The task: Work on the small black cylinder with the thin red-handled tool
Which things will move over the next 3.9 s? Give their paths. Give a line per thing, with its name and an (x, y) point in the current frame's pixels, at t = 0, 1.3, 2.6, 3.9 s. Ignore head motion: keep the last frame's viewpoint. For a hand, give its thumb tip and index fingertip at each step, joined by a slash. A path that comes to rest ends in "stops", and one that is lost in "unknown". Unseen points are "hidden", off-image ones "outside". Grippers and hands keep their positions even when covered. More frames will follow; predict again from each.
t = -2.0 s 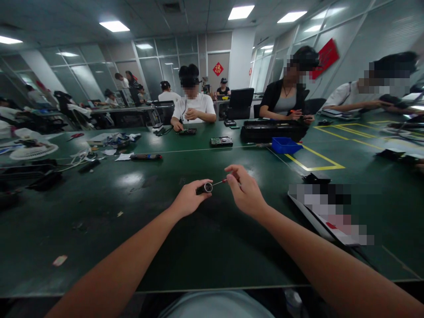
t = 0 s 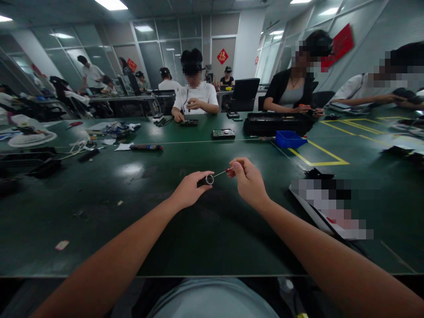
small black cylinder with silver rim: (207, 180) (207, 183) (197, 170) (184, 173)
left hand: (210, 186)/(214, 173) (209, 187)/(216, 176) (206, 172)/(204, 170) (195, 174)/(195, 173)
right hand: (235, 162)/(230, 165) (238, 159)/(234, 166) (229, 164)/(228, 171) (227, 167)/(226, 174)

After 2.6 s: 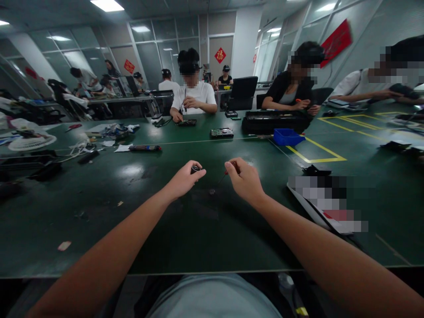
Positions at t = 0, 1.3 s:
small black cylinder with silver rim: (195, 170) (183, 172)
left hand: (204, 172)/(202, 169) (193, 174)/(194, 173)

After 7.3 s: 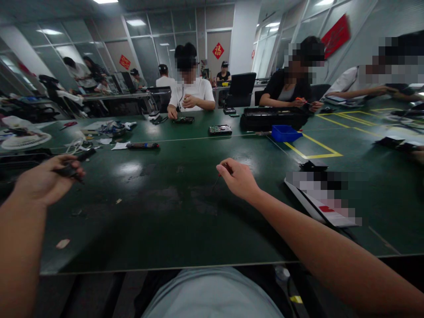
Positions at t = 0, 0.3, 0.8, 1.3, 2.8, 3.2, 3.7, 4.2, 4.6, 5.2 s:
small black cylinder with silver rim: hidden (164, 174) (208, 180) (202, 175) stops
thin red-handled screwdriver: (219, 175) (217, 180) (224, 172) (222, 166) (223, 169) (224, 165) (225, 164) (222, 167) (223, 168) (221, 165)
right hand: (218, 166)/(218, 171) (213, 173)/(214, 175) (223, 162)/(222, 167) (228, 160)/(224, 161) (225, 162)/(222, 163) (230, 154)/(226, 160) (234, 152)/(231, 158) (223, 159)/(226, 165) (227, 158)/(223, 163) (228, 158)/(224, 161)

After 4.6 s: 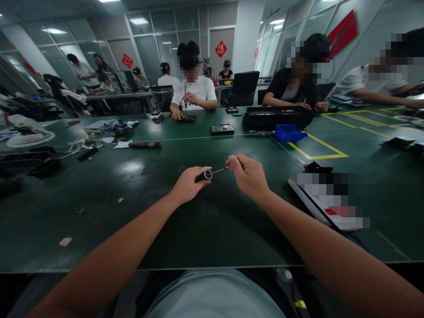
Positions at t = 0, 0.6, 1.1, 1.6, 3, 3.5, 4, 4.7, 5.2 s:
right hand: (230, 158)/(225, 164) (230, 158)/(227, 162) (236, 154)/(234, 161) (230, 159)/(227, 162) (230, 161)/(225, 164) (233, 154)/(230, 161) stops

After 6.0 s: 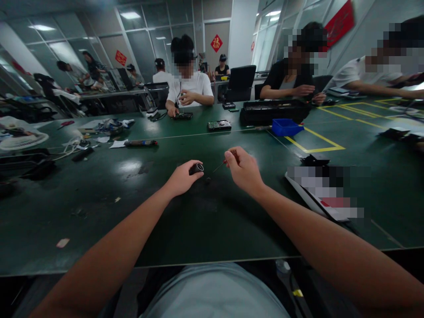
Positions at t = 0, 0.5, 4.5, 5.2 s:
right hand: (227, 152)/(225, 159) (220, 158)/(221, 163) (214, 166)/(215, 169) (213, 169)/(213, 172)

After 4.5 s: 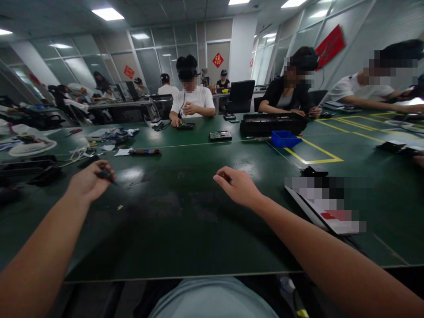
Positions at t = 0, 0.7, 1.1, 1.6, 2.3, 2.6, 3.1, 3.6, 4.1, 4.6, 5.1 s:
right hand: (216, 176)/(217, 179) (214, 179)/(215, 182) (215, 177)/(216, 181) (225, 167)/(221, 169) (221, 169)/(220, 173) (217, 174)/(224, 180) (218, 178)/(216, 175) (221, 172)/(217, 172) (224, 167)/(221, 169) (229, 161)/(227, 169) (229, 160)/(226, 167)

